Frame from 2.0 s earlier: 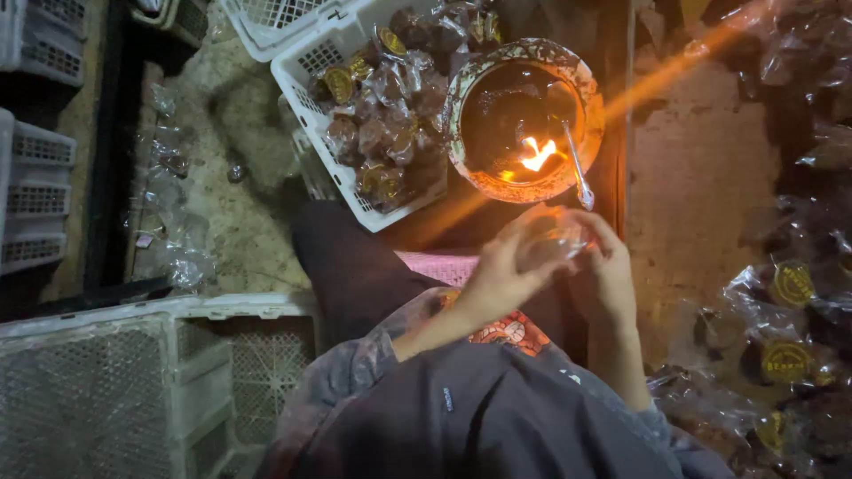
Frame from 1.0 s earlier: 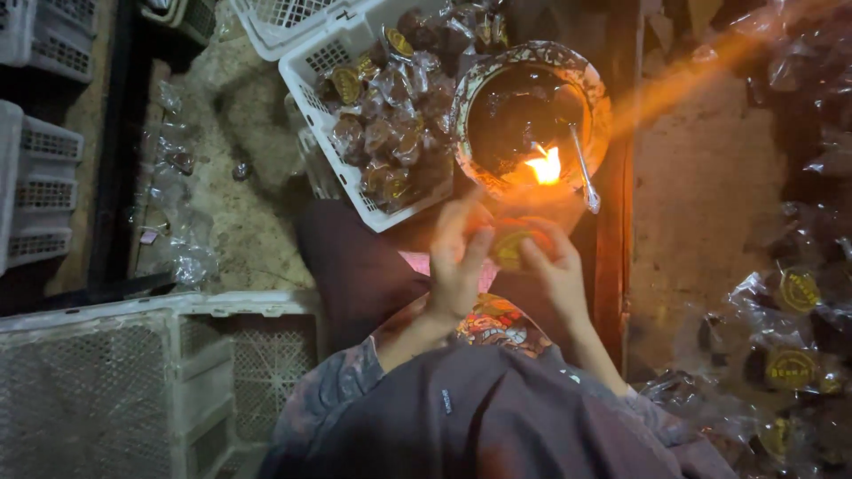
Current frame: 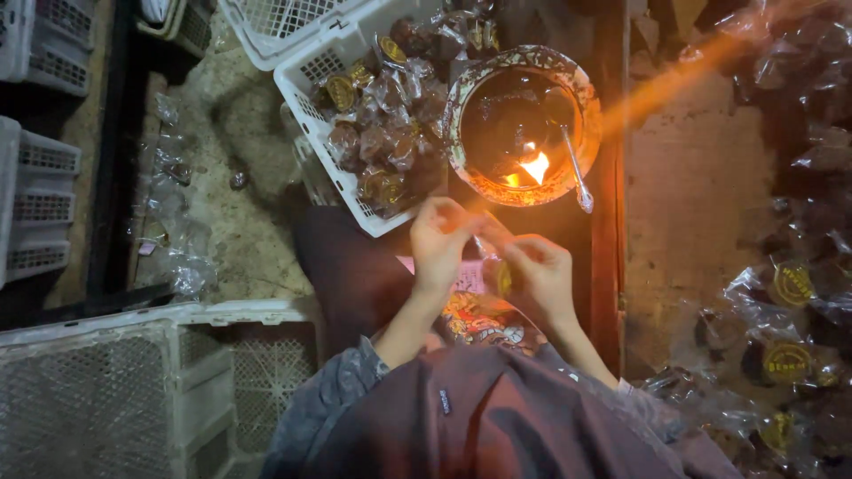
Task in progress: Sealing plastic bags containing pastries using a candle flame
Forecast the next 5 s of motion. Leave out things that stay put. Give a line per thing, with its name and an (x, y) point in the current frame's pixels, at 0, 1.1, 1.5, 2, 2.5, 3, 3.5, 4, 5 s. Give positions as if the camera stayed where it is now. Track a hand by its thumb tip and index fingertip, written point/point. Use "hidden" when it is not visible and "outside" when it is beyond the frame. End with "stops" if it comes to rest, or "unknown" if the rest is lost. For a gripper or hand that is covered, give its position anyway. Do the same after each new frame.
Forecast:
bagged brown pastry with gold label: (497, 266) (516, 252) (396, 130) hidden hidden hidden hidden hidden hidden
bagged brown pastry with gold label: (714, 333) (714, 333) (709, 337) (705, 342) (740, 281) (517, 270) (515, 259) (490, 242) (490, 278)
left hand: (487, 218)/(465, 210) (514, 280)/(485, 212) (396, 192)/(361, 157) (398, 201)/(375, 177) (505, 240)/(502, 214) (509, 246)/(510, 253) (507, 231)/(511, 251) (471, 214)/(486, 228) (494, 232)/(493, 236)
right hand: (510, 239)/(512, 239) (517, 248)/(537, 242) (748, 269)/(775, 256) (682, 315)/(735, 298) (773, 268)/(773, 252) (538, 260)/(540, 268) (545, 235)/(546, 229) (518, 264)/(540, 228) (491, 262)/(490, 265)

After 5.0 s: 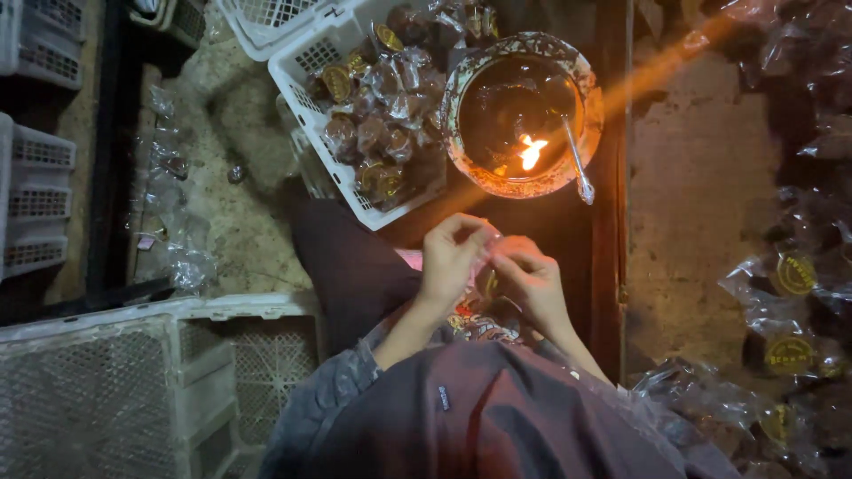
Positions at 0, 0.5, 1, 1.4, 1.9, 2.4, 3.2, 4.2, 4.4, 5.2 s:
bagged brown pastry with gold label: (489, 273) (532, 205) (525, 231) (530, 230) (521, 235) (524, 231) (533, 206) (519, 250) (512, 251) (381, 182)
left hand: (493, 225)/(492, 230) (489, 226)/(487, 220) (517, 240)/(491, 213) (508, 242)/(484, 206) (506, 240)/(487, 207) (499, 223)/(498, 208) (518, 196)/(514, 182) (501, 232)/(474, 216) (509, 244)/(478, 210) (407, 206)/(390, 194)
right hand: (489, 255)/(489, 259) (523, 172)/(528, 187) (526, 219)/(549, 239) (563, 210)/(569, 192) (528, 229)/(538, 222) (516, 257)/(536, 200) (511, 208)/(544, 185) (502, 268)/(545, 233) (520, 242)/(531, 228) (693, 347)/(721, 323)

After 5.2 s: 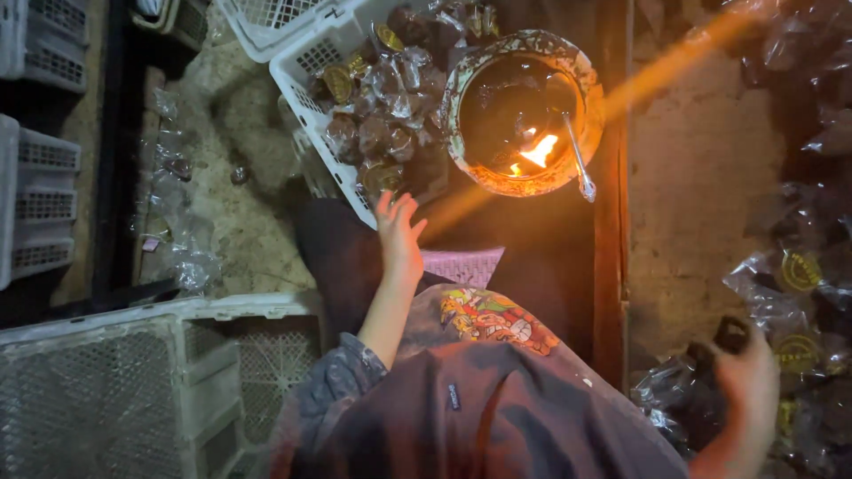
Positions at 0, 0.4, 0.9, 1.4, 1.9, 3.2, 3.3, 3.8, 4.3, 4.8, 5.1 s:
bagged brown pastry with gold label: (793, 353) (792, 337) (783, 266) (522, 233) (529, 247) (524, 218) (519, 212) (428, 158) (359, 125) stops
bagged brown pastry with gold label: (792, 271) (792, 271) (792, 271) (792, 271) (792, 271) (792, 271) (792, 271) (786, 256) (784, 251) (542, 235) (520, 227)
left hand: (410, 203)/(392, 191) (490, 241)/(492, 233) (526, 259)/(529, 236) (512, 216)/(521, 221) (518, 229)/(512, 231) (516, 221)/(501, 206) (525, 231)/(491, 190) (431, 197)/(382, 156) (419, 202)/(387, 175) (537, 237)/(522, 214) (514, 229)/(497, 203)
right hand: (699, 343)/(728, 319) (761, 304)/(812, 303) (755, 234)/(804, 248) (525, 250)/(534, 221) (556, 228)/(576, 225) (513, 199)/(560, 192) (503, 208)/(551, 196) (713, 206)/(761, 185) (766, 252)/(790, 245) (583, 220)/(556, 209) (539, 225)/(534, 229)

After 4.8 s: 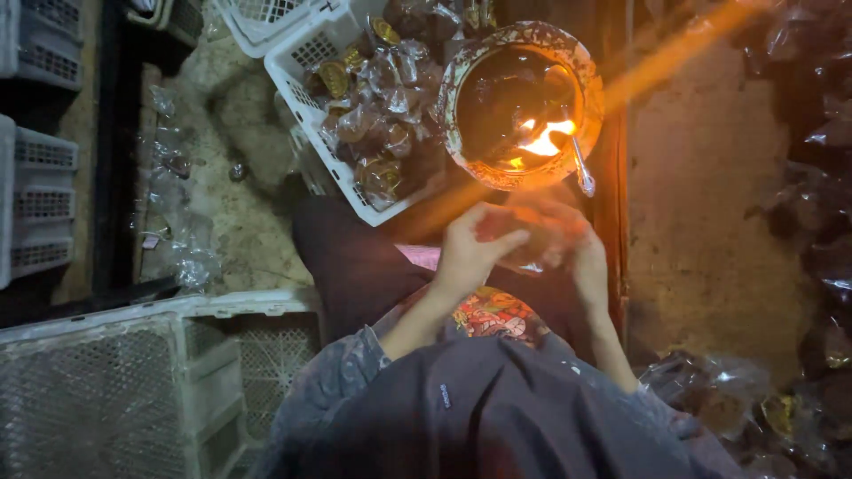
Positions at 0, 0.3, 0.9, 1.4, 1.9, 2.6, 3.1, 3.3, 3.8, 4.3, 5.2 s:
bagged brown pastry with gold label: (535, 239) (515, 232) (508, 220) (513, 250) (488, 264) (520, 200) (521, 220) (515, 220) (312, 89) stops
bagged brown pastry with gold label: (719, 407) (719, 407) (719, 407) (719, 407) (719, 407) (719, 407) (719, 407) (719, 407) (719, 407) (791, 333) (493, 189)
left hand: (535, 236)/(519, 213) (511, 229)/(494, 202) (522, 235)/(490, 192) (509, 222)/(501, 229) (503, 221)/(494, 222) (499, 205)/(507, 215) (517, 233)/(494, 191) (509, 237)/(492, 192) (389, 181)/(356, 164) (422, 188)/(400, 161) (493, 217)/(459, 195)
right hand: (581, 219)/(553, 208) (536, 225)/(531, 229) (509, 231)/(520, 218) (544, 223)/(569, 217) (475, 268)/(480, 257) (522, 164)/(560, 168) (517, 210)/(552, 207) (518, 210)/(592, 179) (694, 347)/(752, 288) (777, 302)/(814, 310) (597, 222)/(596, 206)

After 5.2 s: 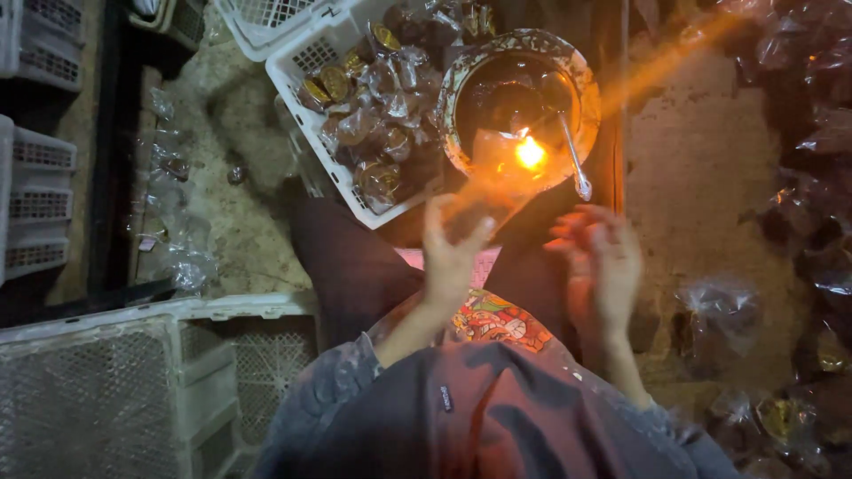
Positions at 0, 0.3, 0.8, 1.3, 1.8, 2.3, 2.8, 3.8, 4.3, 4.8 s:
bagged brown pastry with gold label: (490, 193) (531, 243) (501, 243) (513, 249) (526, 200) (522, 220) (378, 136) stops
bagged brown pastry with gold label: (716, 333) (716, 333) (716, 333) (716, 333) (716, 333) (716, 333) (716, 333) (723, 317) (727, 291) (647, 228)
left hand: (490, 220)/(457, 199) (536, 267)/(491, 200) (496, 226)/(501, 232) (443, 191)/(425, 186) (506, 201)/(495, 205) (518, 229)/(501, 229) (401, 185)/(370, 177) (434, 206)/(425, 188) (455, 215)/(457, 201) (522, 239)/(519, 216)
right hand: (593, 226)/(592, 210) (554, 230)/(537, 233) (529, 222)/(520, 251) (514, 223)/(526, 224) (532, 173)/(569, 173) (522, 199)/(556, 191) (634, 322)/(665, 294) (712, 329)/(760, 301) (711, 279)/(751, 264) (661, 234)/(725, 204)

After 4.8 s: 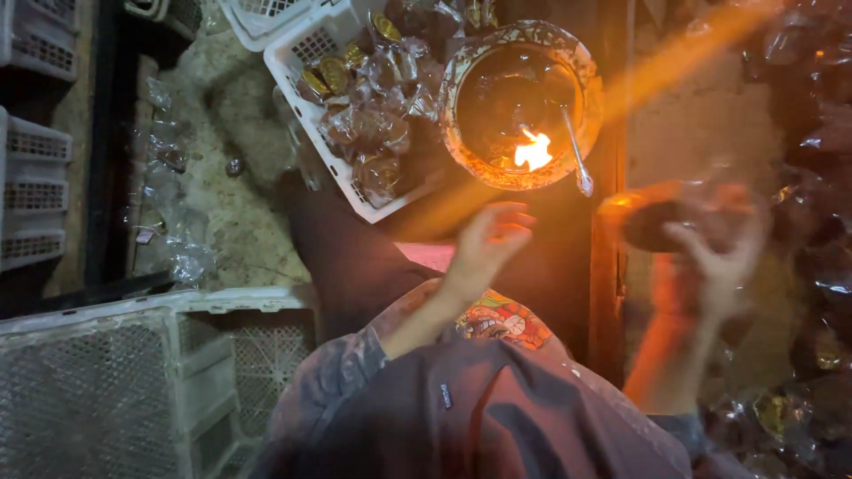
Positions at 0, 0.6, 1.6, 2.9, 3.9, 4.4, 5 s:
bagged brown pastry with gold label: (662, 222) (528, 225) (485, 252) (525, 233) (347, 83) stops
empty clear plastic bag: hidden (710, 311) (710, 311) (710, 311) (795, 249) (532, 213) (539, 253)
left hand: (527, 234)/(524, 210) (536, 261)/(540, 220) (505, 224)/(474, 196) (510, 219)/(510, 214) (439, 182)/(430, 147) (498, 210)/(489, 204) (503, 246)/(500, 224)
right hand: (669, 229)/(734, 199) (530, 230)/(543, 199) (496, 248)/(496, 254) (526, 225)/(558, 244) (788, 278)/(813, 272) (560, 243)/(571, 234) (563, 288)/(564, 281)

